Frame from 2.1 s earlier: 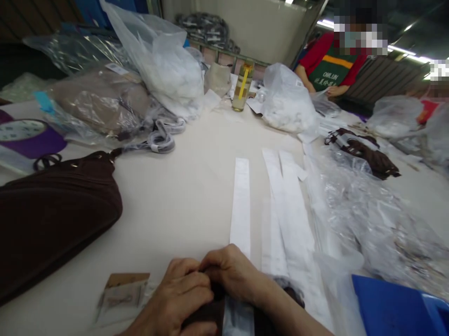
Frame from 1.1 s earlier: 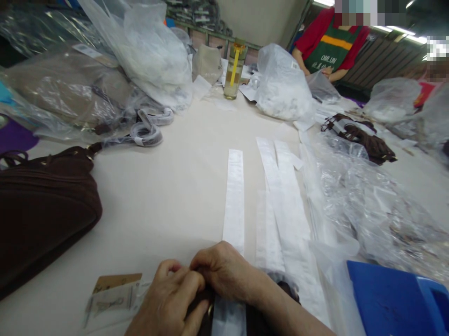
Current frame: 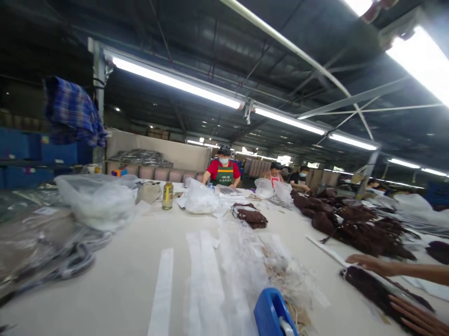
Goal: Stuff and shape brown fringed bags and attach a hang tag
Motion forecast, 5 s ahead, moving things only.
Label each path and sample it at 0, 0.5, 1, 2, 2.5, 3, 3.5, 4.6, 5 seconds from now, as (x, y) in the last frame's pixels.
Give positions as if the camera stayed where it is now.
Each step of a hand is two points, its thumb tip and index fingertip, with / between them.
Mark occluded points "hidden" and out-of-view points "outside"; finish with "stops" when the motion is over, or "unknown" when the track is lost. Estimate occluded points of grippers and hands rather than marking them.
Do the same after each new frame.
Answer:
right hand: (198, 302)/(196, 283) outside outside outside unknown

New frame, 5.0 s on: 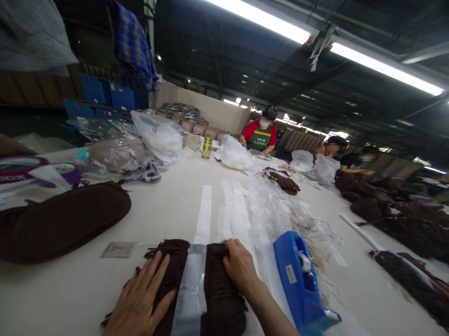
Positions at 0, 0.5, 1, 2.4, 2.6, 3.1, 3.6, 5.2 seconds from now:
brown fringed bag with white wrap: (189, 289) (190, 292) (189, 306) (189, 303) (188, 305) (187, 307) (188, 300) (183, 275)
left hand: (169, 289)/(169, 258) (170, 289)/(169, 257) (154, 307)/(162, 272) (192, 334)/(205, 294) (185, 332)/(200, 294) outside/(149, 329) (120, 321)/(136, 295) (120, 330)/(139, 296)
right hand: (233, 255)/(225, 250) (234, 258)/(231, 245) (220, 309)/(215, 282) outside/(234, 325) outside outside/(236, 307) (237, 326)/(231, 305) (179, 282)/(169, 276)

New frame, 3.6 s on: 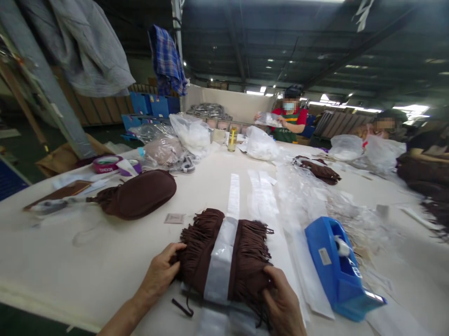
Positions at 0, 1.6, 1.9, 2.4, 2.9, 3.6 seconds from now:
brown fringed bag with white wrap: (223, 259) (218, 240) (212, 238) (212, 237) (214, 237) (216, 238)
left hand: (177, 262)/(185, 250) (177, 271)/(186, 253) (182, 267)/(193, 236) (186, 252)/(187, 253) (183, 253)/(182, 250) (192, 245)/(188, 252)
right hand: (266, 287)/(259, 270) (216, 243)/(208, 237) (203, 222)/(193, 224) stops

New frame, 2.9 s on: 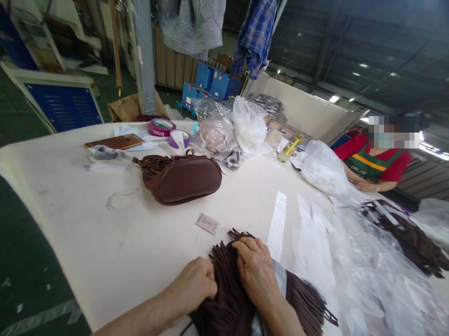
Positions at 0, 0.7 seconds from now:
left hand: (210, 292)/(210, 287) (224, 289)/(216, 294)

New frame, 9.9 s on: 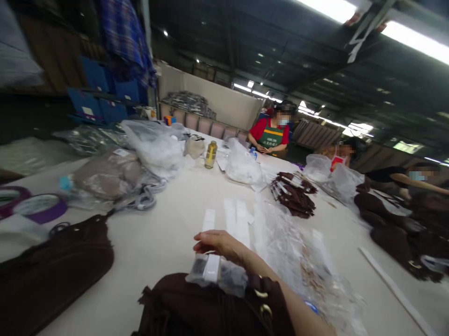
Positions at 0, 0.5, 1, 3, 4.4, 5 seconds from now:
brown fringed bag with white wrap: (210, 310) (123, 326) outside hidden outside outside
brown fringed bag with oval base: (51, 275) (51, 275) (35, 278) hidden outside outside
right hand: (200, 237)/(197, 243) (178, 299)/(176, 300) outside outside outside/(241, 332) outside

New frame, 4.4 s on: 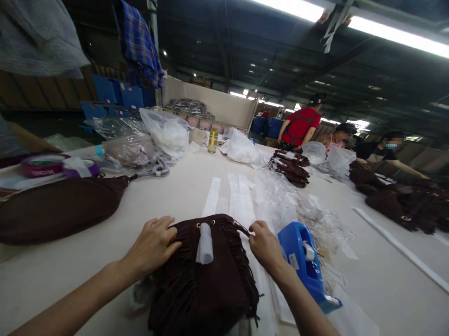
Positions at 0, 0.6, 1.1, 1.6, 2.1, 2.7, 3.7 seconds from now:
brown fringed bag with white wrap: (205, 275) (198, 263) (190, 260) (189, 256) (183, 263) (181, 256) (184, 261)
left hand: (177, 243)/(175, 244) (172, 287)/(180, 260) (127, 253)/(125, 237) (203, 261)/(207, 231) (183, 236)/(190, 217) (188, 308)/(217, 251) (141, 270)/(150, 249)
right hand: (253, 236)/(245, 233) (248, 264)/(239, 255) (254, 251)/(254, 239) (219, 260)/(219, 251) (214, 272)/(206, 267) (210, 283)/(206, 262) (214, 286)/(207, 252)

